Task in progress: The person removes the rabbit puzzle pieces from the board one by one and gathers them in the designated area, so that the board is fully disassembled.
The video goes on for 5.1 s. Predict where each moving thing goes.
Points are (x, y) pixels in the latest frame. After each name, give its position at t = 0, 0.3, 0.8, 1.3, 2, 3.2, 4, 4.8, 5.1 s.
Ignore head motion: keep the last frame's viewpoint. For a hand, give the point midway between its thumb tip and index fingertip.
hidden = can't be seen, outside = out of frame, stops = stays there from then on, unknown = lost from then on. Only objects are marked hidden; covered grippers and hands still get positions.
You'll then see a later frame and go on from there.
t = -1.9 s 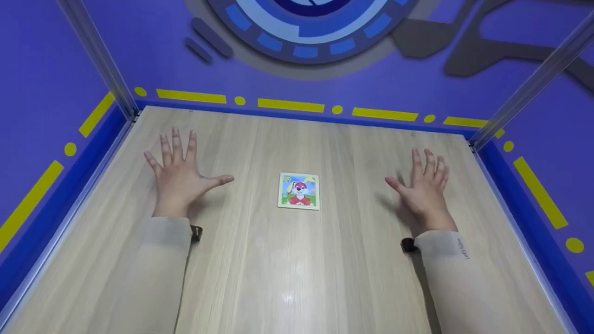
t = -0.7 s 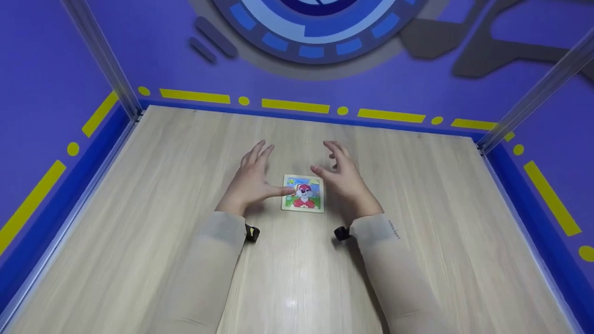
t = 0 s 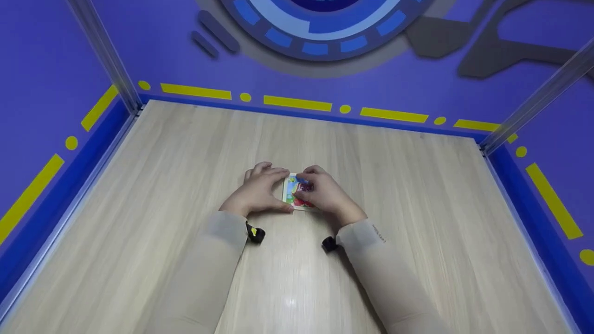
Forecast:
blue and green corner puzzle piece: (292, 181) (292, 181) (292, 181) (292, 181) (293, 181) (294, 181) (297, 175) (341, 162) (345, 164)
right hand: (300, 185) (300, 188) (298, 188) (298, 187) (299, 186) (300, 181) (304, 179) (348, 164) (352, 166)

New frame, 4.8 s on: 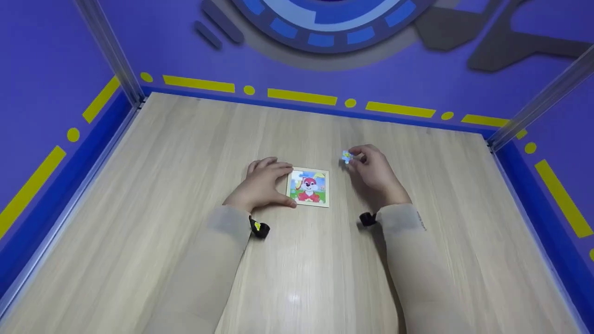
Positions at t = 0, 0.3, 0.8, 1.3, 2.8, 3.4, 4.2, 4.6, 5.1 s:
blue puzzle piece with red rabbit ears: (309, 177) (309, 177) (309, 177) (309, 177) (308, 176) (310, 176) (313, 170) (334, 158) (359, 158)
right hand: (353, 159) (357, 161) (359, 163) (340, 158) (307, 180) (308, 178) (314, 170) (335, 160) (358, 162)

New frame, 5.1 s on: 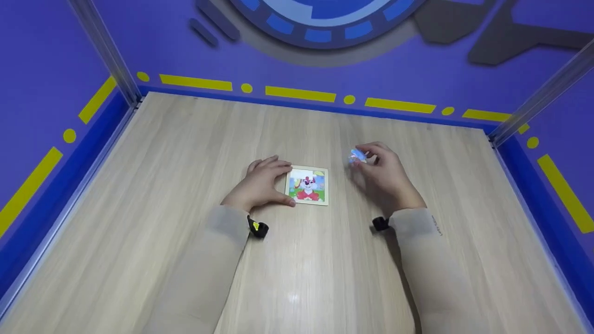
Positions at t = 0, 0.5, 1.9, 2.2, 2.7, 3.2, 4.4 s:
blue puzzle piece with red rabbit ears: (358, 155) (373, 155) (375, 161) stops
right hand: (358, 159) (375, 160) (373, 159) (355, 161) (326, 175) (317, 184) (321, 178)

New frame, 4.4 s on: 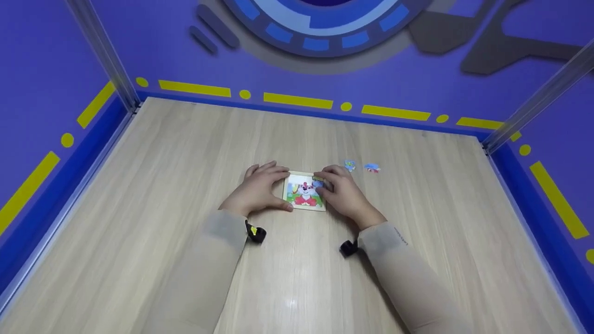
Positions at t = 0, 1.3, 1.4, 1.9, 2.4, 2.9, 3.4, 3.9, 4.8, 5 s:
blue and yellow corner puzzle piece: (318, 182) (339, 168) (346, 166) (377, 161) (391, 164) (393, 171) stops
right hand: (318, 184) (339, 170) (345, 168) (377, 165) (393, 167) (397, 173) (397, 173) (383, 163) (314, 170) (309, 176)

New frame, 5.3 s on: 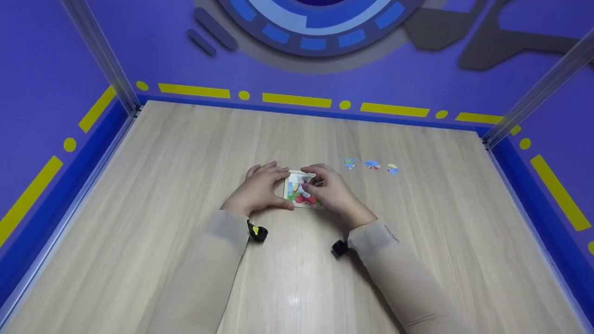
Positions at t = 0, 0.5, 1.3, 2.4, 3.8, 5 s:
blue edge puzzle piece with yellow carrot: (293, 187) (293, 187) (294, 187) (294, 186) (296, 184) (351, 178)
right hand: (305, 181) (302, 191) (302, 192) (303, 193) (303, 189) (355, 181)

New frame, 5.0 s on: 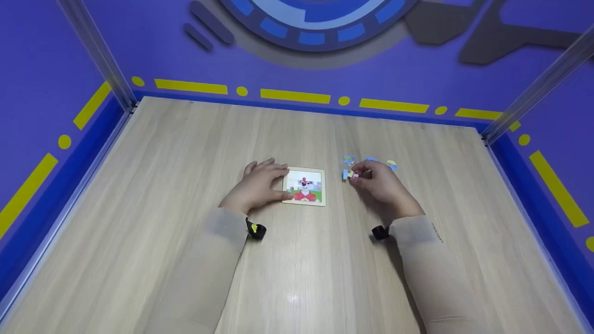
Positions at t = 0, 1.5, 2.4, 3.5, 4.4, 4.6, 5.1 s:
right hand: (354, 178) (312, 182) (307, 189) (308, 187) (309, 181) stops

